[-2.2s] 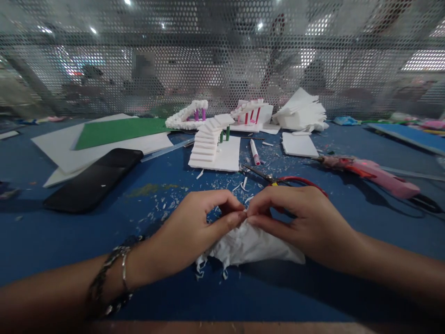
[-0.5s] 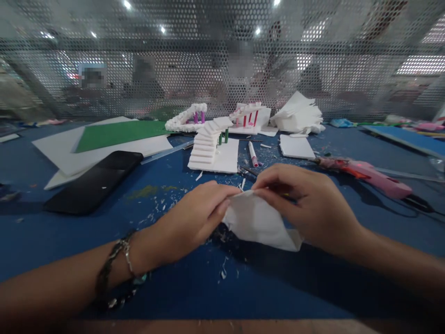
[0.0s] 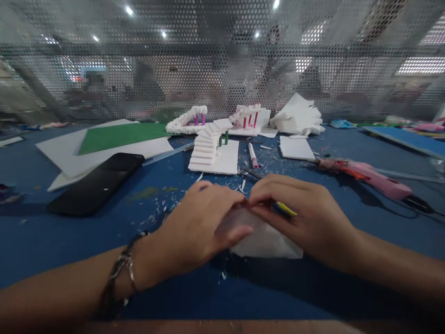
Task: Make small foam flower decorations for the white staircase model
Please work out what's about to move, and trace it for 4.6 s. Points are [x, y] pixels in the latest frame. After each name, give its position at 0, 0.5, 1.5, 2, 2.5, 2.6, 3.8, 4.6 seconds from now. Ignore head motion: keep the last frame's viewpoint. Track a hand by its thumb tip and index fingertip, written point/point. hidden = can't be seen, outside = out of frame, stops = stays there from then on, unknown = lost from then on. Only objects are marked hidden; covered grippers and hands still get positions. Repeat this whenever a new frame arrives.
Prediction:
white tissue paper: [263, 238] [260, 245] [255, 242] [254, 244] [257, 244] [255, 241] [254, 242] [245, 243]
left hand: [246, 218]/[241, 204] [236, 209]/[227, 226] [241, 212]/[252, 224] [239, 213]/[242, 233] [241, 215]/[244, 228] [239, 212]/[242, 225] [241, 215]/[241, 217] [241, 218]/[244, 224]
right hand: [253, 205]/[250, 212] [248, 215]/[238, 198] [249, 212]/[250, 218] [248, 210]/[250, 219] [246, 217]/[245, 215] [248, 216]/[245, 212] [250, 214]/[240, 202] [258, 237]/[245, 229]

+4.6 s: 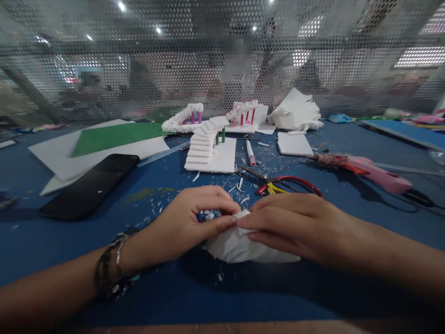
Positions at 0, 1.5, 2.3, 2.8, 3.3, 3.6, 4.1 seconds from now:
white tissue paper: [241, 244] [251, 238] [264, 255] [250, 238] [252, 245] [252, 238] [251, 241]
left hand: [237, 218]/[240, 224] [230, 222]/[234, 224] [239, 222]/[232, 230] [228, 209]/[236, 218] [230, 219]/[246, 222] [231, 211]/[245, 215] [243, 229]/[238, 231]
right hand: [254, 237]/[240, 229] [242, 212]/[241, 215] [245, 216]/[243, 225] [251, 221]/[240, 204] [264, 243]/[251, 245] [253, 221]/[250, 212] [252, 224]/[250, 227]

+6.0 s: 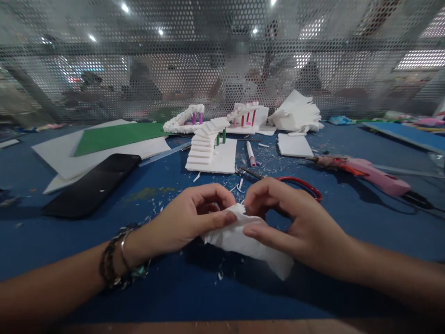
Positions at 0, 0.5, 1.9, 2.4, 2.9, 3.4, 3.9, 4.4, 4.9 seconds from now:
white tissue paper: [245, 240] [248, 246] [250, 247] [252, 247] [248, 243] [247, 239] [246, 239] [246, 245] [247, 247]
left hand: [238, 217]/[232, 214] [242, 221]/[242, 221] [241, 216]/[242, 212] [242, 216]/[245, 210] [239, 211]/[242, 208] [237, 208]/[236, 208] [232, 201]/[234, 202] [237, 209]/[239, 214] [237, 212]/[239, 216]
right hand: [241, 229]/[244, 215] [245, 218]/[253, 231] [242, 214]/[253, 230] [239, 215]/[254, 229] [246, 211]/[247, 225] [245, 208]/[242, 210] [245, 208]/[235, 202] [242, 221]/[238, 222] [241, 218]/[240, 221]

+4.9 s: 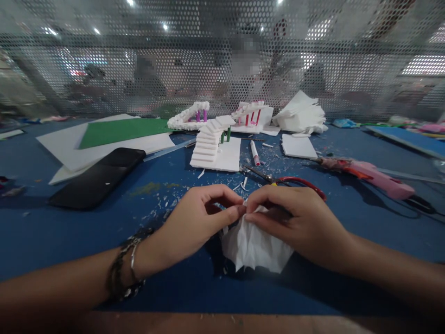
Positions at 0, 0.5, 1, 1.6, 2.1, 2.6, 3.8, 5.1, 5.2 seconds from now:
left hand: [245, 209]/[247, 212] [247, 208]/[246, 207] [245, 205]/[242, 205] [244, 206]/[242, 205] [246, 209]/[247, 210] [246, 208]/[245, 206] [250, 217]/[247, 215] [248, 211]/[248, 211] [248, 210]/[248, 209]
right hand: [249, 215]/[248, 218] [248, 210]/[253, 213] [249, 210]/[252, 203] [249, 207]/[251, 211] [249, 206]/[253, 205] [251, 206]/[252, 209] [250, 207]/[258, 212] [252, 216]/[251, 218] [252, 213]/[252, 214]

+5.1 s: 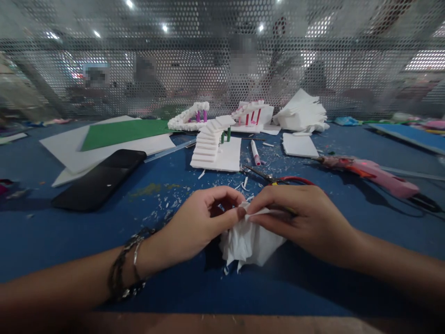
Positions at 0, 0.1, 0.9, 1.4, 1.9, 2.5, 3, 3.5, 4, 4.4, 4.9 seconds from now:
white tissue paper: [252, 241] [252, 239] [256, 238] [257, 235] [256, 232] [250, 239] [259, 248] [257, 240] [258, 246] stops
left hand: [248, 211]/[248, 211] [248, 210]/[248, 209] [251, 212]/[248, 207] [244, 208]/[242, 194] [242, 204]/[245, 195] [245, 205]/[249, 209] [246, 208]/[248, 217] [242, 206]/[245, 207] [242, 209]/[246, 212] [241, 211]/[244, 213] [244, 211]/[249, 213]
right hand: [252, 216]/[250, 218] [251, 213]/[251, 215] [246, 208]/[252, 205] [256, 207]/[256, 211] [257, 205]/[253, 204] [257, 211]/[255, 218] [251, 215]/[258, 218] [250, 209]/[254, 215] [253, 213]/[255, 217] [250, 213]/[246, 215] [249, 209]/[254, 215]

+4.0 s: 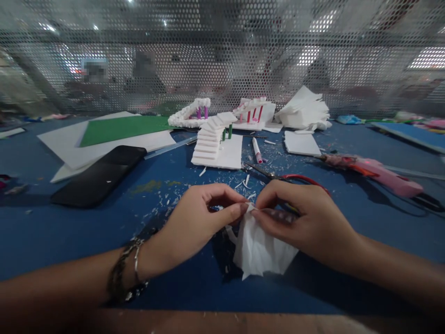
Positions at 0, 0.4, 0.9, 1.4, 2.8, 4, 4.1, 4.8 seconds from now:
left hand: [244, 207]/[249, 210] [244, 210]/[247, 211] [247, 209]/[251, 211] [247, 206]/[249, 201] [246, 212]/[249, 209] [250, 211]/[246, 194] [249, 212]/[248, 193] [251, 216]/[248, 195]
right hand: [256, 211]/[258, 215] [253, 211]/[249, 213] [252, 207]/[258, 213] [255, 202]/[255, 200] [254, 208]/[258, 213] [257, 212]/[258, 214] [260, 218]/[260, 221] [268, 214]/[261, 208]

